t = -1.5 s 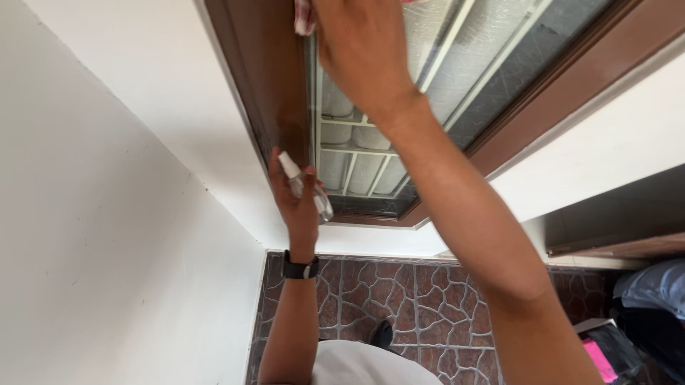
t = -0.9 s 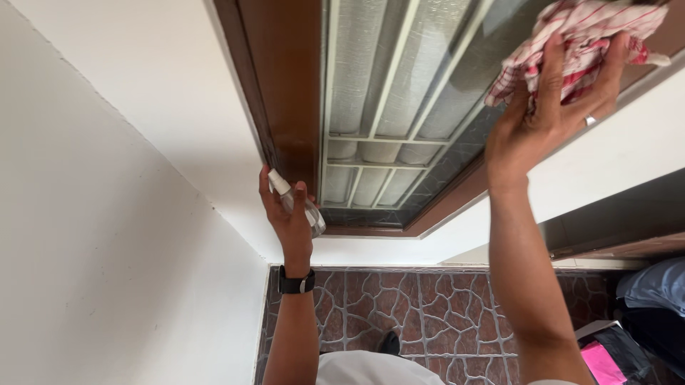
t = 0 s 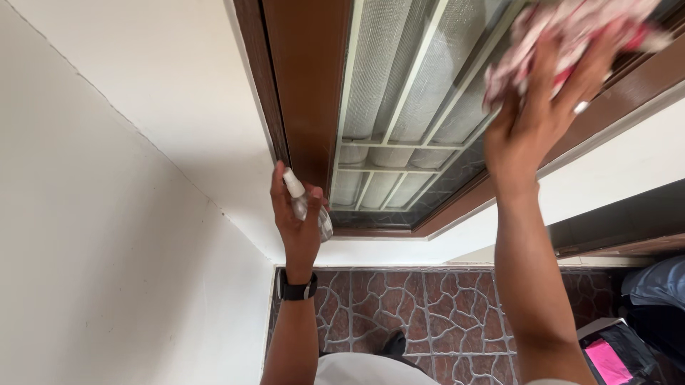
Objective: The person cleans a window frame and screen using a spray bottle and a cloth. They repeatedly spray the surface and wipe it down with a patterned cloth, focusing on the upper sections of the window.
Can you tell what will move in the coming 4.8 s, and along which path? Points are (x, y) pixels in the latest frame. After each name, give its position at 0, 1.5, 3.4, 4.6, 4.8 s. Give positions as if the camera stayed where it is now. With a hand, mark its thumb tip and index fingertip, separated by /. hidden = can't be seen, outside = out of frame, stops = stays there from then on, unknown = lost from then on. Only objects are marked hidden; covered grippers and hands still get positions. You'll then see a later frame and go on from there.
small clear spray bottle: (308, 206) (302, 216) (311, 222) (302, 217) (288, 216)
red and white checked cloth: (567, 45) (436, 14) hidden (428, 31) (470, 32)
left hand: (318, 193)/(282, 164) (304, 195)/(261, 175) (315, 199)/(273, 177) (303, 194)/(260, 173) (288, 195)/(242, 178)
right hand: (524, 89)/(529, 51) (411, 36)/outside unknown

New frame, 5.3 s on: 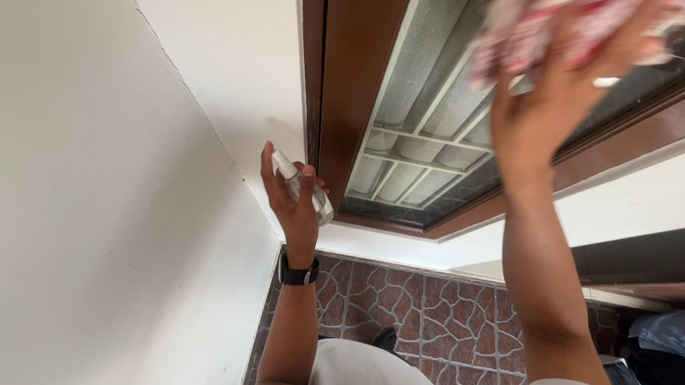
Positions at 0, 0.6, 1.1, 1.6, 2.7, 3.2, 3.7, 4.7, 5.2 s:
small clear spray bottle: (305, 190) (305, 188) (329, 193) (336, 201) hidden hidden (340, 237) (288, 198) (326, 209)
red and white checked cloth: (562, 34) (622, 45) (578, 109) (514, 135) (545, 146) (547, 148) (569, 112) (531, 105) (482, 101)
left hand: (311, 166)/(269, 141) (313, 169)/(274, 141) (338, 176)/(303, 146) (348, 184)/(312, 153) outside outside (360, 237)/(316, 186) (309, 204)/(275, 152) (341, 216)/(323, 161)
right hand: (513, 64)/(553, 9) (556, 72)/(634, 39) (525, 127)/(566, 109) (492, 156)/(509, 140) (534, 182)/(536, 157) (533, 175)/(543, 154) (534, 132)/(581, 102) (490, 140)/(516, 111) (481, 136)/(488, 105)

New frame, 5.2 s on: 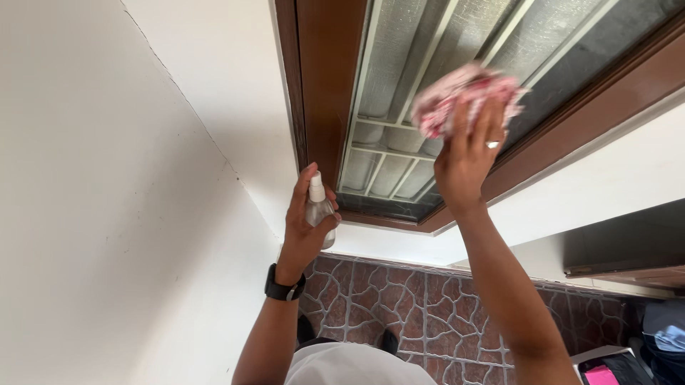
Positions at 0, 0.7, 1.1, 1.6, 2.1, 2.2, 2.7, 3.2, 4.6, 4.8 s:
small clear spray bottle: (320, 212) (310, 225) (320, 224) (302, 231) (300, 231) (298, 231) (309, 232) (313, 231) (312, 233) (296, 237)
red and white checked cloth: (466, 101) (515, 111) (484, 131) (490, 117) (475, 96) (509, 95) (525, 89) (540, 75) (436, 54) (487, 30)
left hand: (335, 218)/(315, 166) (322, 227)/(296, 178) (333, 228)/(306, 177) (311, 233)/(280, 185) (309, 233)/(277, 186) (305, 233)/(275, 185) (317, 232)/(288, 185) (319, 228)/(289, 184) (318, 230)/(287, 190) (303, 233)/(267, 196)
right hand: (468, 134)/(471, 104) (478, 130)/(506, 112) (453, 145)/(484, 124) (459, 140)/(495, 113) (462, 118)/(485, 91) (472, 115)/(509, 87) (470, 118)/(511, 71) (502, 92)/(542, 53) (445, 86)/(437, 50) (470, 73)/(463, 25)

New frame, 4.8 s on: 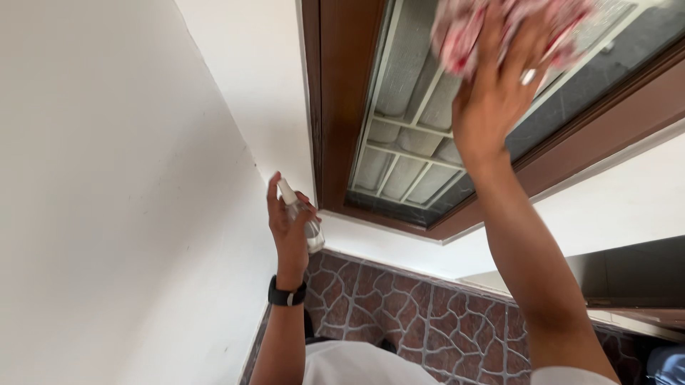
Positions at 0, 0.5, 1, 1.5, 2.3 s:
small clear spray bottle: (303, 216) (300, 218) (300, 219) (303, 221) (320, 219)
red and white checked cloth: (508, 29) (449, 26) (484, 84) (456, 125) (467, 145)
left hand: (310, 212)/(280, 173) (306, 213)/(274, 175) (307, 213)/(275, 177) (309, 215)/(279, 178) (328, 215)/(299, 177)
right hand: (488, 72)/(485, 22) (426, 53)/(420, 8) (449, 106)/(467, 79) (431, 132)/(451, 114) (462, 167)/(475, 142)

